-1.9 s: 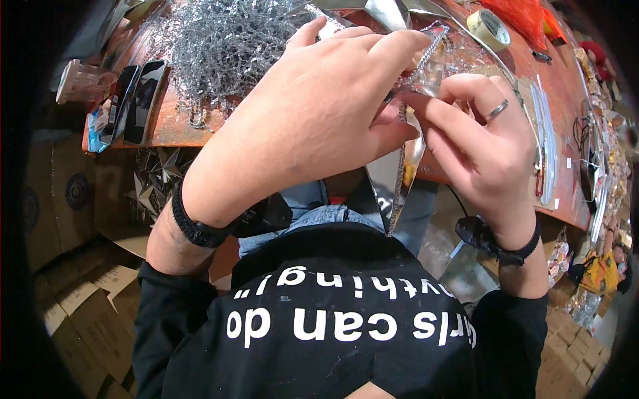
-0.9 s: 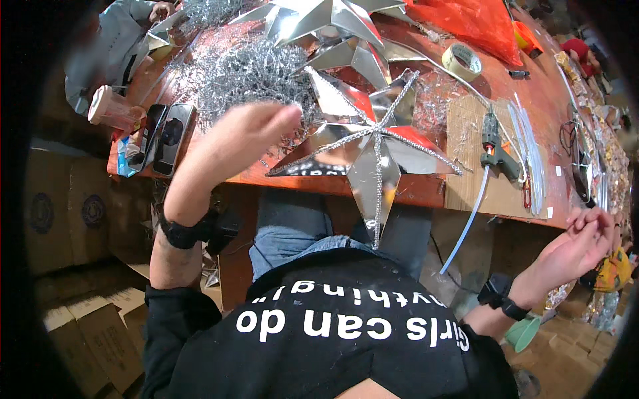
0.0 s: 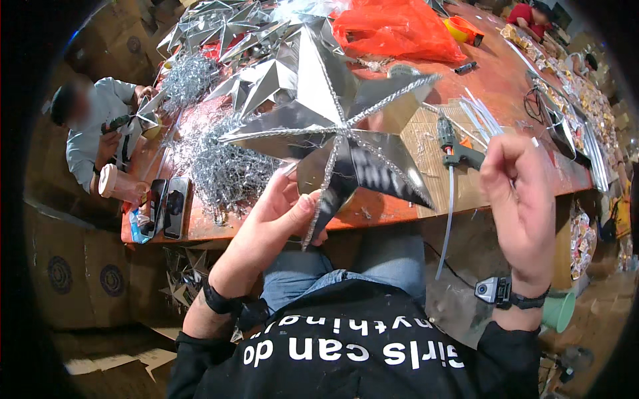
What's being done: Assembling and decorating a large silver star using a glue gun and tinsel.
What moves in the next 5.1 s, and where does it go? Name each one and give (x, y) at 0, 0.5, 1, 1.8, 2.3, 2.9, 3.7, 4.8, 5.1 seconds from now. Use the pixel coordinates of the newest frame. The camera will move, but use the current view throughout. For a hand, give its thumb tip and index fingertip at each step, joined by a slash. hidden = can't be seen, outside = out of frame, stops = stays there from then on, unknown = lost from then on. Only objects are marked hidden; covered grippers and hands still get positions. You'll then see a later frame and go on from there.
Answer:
silver star with tinsel trim: (341, 132) (335, 134) (338, 135) (162, 329) hidden hidden hidden hidden hidden
plain silver star: (309, 101) (309, 101) (309, 101) (309, 101) (309, 101) (309, 101) (309, 101) (317, 92) (294, 67)
left hand: (309, 196)/(310, 164) (314, 225)/(310, 195) (329, 221)/(330, 200) (183, 325)/(184, 323) (197, 310)/(209, 298) (229, 246)/(232, 251) (258, 268)/(262, 268) (334, 117)/(341, 105) (297, 76)/(313, 65)
right hand: (488, 166)/(491, 160) (376, 230)/(469, 83) (375, 187)/(468, 100) (525, 121)/(520, 126) (528, 131)/(527, 129) (586, 188)/(579, 179) (548, 154)/(548, 155) (512, 185)/(503, 168) (517, 194)/(516, 176)

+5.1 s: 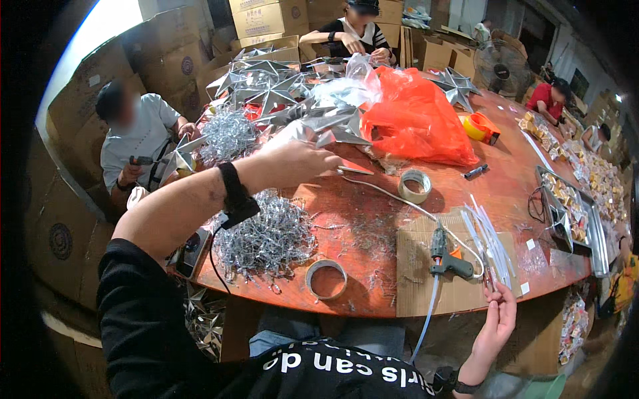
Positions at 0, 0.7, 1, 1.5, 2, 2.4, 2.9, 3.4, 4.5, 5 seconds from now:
large mirrored silver star: (564, 214) (564, 214) (564, 214) (564, 214) (564, 214) (560, 207) (602, 226) (610, 309) (306, 250) (324, 247)
plain silver star: (319, 163) (273, 159) stops
left hand: (319, 174)/(334, 166) (238, 169)/(253, 152) (231, 157)/(239, 143) (194, 235)/(190, 227) (193, 263)/(171, 244) (191, 356)/(184, 349) (192, 334)/(192, 334) (222, 308)/(201, 306) (171, 298)/(192, 274) (235, 337)/(253, 262)
right hand: (495, 302)/(497, 286) (508, 300)/(507, 289) (497, 307)/(504, 296) (553, 300)/(551, 300) (559, 209)/(551, 214) (564, 212)/(558, 208) (576, 238)/(566, 237) (547, 287)/(552, 272) (318, 280)/(324, 258) (285, 319)/(276, 308)

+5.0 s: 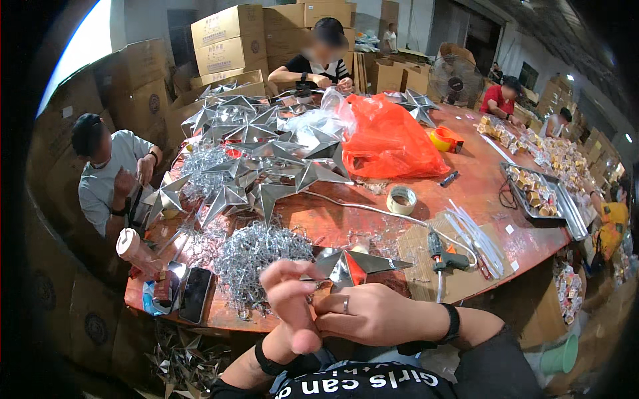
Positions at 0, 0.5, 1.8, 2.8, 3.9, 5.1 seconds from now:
left hand: (302, 359)/(301, 281) (353, 384)/(345, 312) (249, 300)/(249, 290) (256, 307)/(257, 296) (255, 301)/(258, 297) unknown
right hand: (332, 333)/(322, 325) (351, 351)/(349, 343) (515, 265)/(515, 264) (509, 271)/(510, 272) (519, 308)/(521, 302) (546, 317)/(556, 313)

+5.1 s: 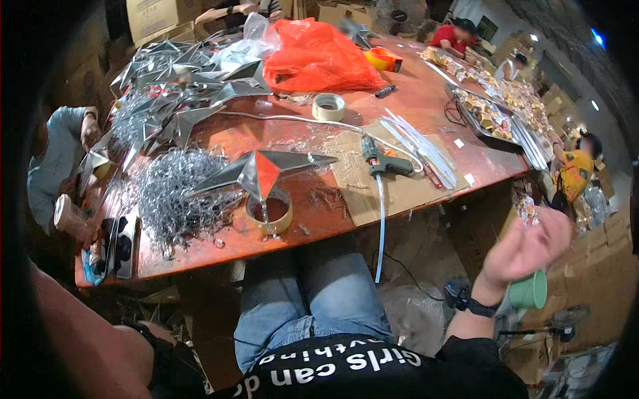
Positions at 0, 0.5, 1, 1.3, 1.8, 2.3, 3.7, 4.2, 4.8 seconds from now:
large mirrored silver star: (257, 166) (257, 166) (257, 166) (257, 166) (256, 169) (267, 195) stops
dark green hot glue gun: (378, 160) (378, 160) (378, 160) (378, 160) (381, 164) (447, 149) (323, 193) (329, 216) (347, 251)
right hand: (523, 218)/(536, 211) (600, 229)/(597, 219) (560, 164)/(552, 150) (405, 170)/(397, 154) (400, 175)/(392, 155) (450, 160)/(437, 142) (340, 251)/(347, 195) (354, 276)/(343, 209) (396, 301)/(364, 238)

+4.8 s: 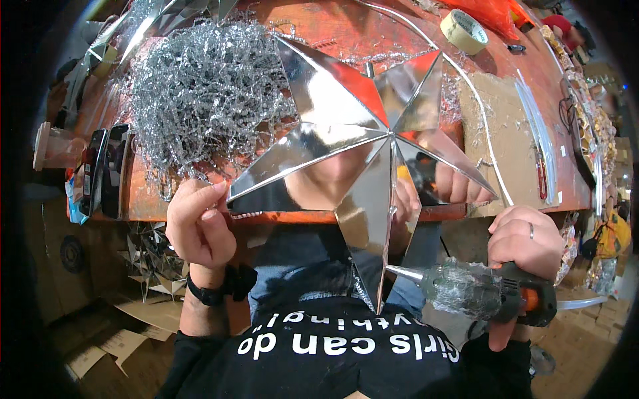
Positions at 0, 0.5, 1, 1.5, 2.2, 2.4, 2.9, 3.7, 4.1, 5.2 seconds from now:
large mirrored silver star: (389, 135) (389, 127) (391, 122) (419, 136) stops
dark green hot glue gun: (484, 291) (474, 315) (506, 305) (515, 280) (511, 224) (512, 232) (498, 267) (488, 311) (487, 329) (550, 169)
silver tinsel strand: hidden hidden hidden hidden (390, 284) (390, 284) (390, 284) (390, 284) (390, 284) (389, 312)
left hand: (207, 208)/(212, 183) (200, 205)/(204, 178) (206, 199)/(212, 178) (357, 310)/(332, 281) (178, 219)/(163, 167) (176, 211)/(163, 159) (185, 196)/(179, 152) (197, 182)/(192, 149) (197, 175)/(194, 147) (381, 366)/(393, 398)
right hand: (486, 354)/(495, 263) (471, 367)/(484, 282) (482, 356)/(506, 277) (465, 364)/(527, 235) (465, 318)/(525, 203) (475, 306)/(529, 215) (473, 319)/(517, 235) (464, 347)/(501, 279) (467, 377)/(506, 295) (396, 342)/(398, 336)

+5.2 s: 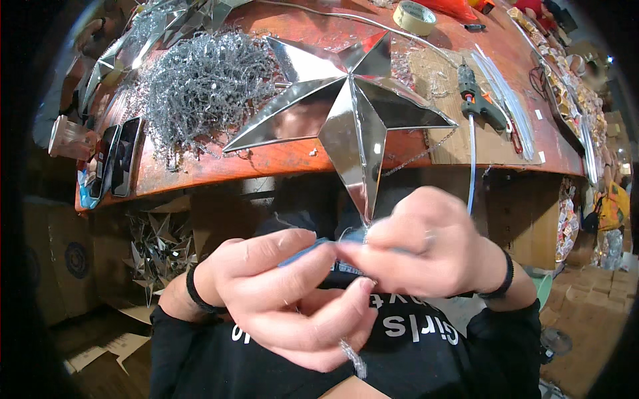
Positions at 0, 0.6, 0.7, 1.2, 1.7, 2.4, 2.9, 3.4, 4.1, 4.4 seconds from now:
silver tinsel strand: (361, 244) (398, 237) (391, 170) (373, 158) (373, 161) (378, 155) (350, 157) (287, 182) hidden hidden
silver tinsel strand: (419, 154) (419, 154) (419, 154) (419, 154) (419, 154) (419, 154) (419, 154) (419, 154) (374, 225) (404, 184)
left hand: (352, 288)/(366, 319) (329, 135)/(360, 36) (330, 136)/(366, 43) (324, 145)/(361, 49) (323, 146)/(356, 52) (328, 143)/(356, 60) (312, 134)/(353, 47) (339, 125)/(358, 28) (322, 125)/(380, 24) (327, 129)/(373, 26)
right hand: (372, 274)/(367, 257) (409, 258)/(402, 244) (400, 141)/(391, 139) (372, 109)/(379, 92) (370, 97)/(378, 79) (398, 85)/(380, 68) (483, 47)/(477, 38) (477, 136)/(501, 127) (390, 226)/(368, 234) (410, 180)/(398, 162)

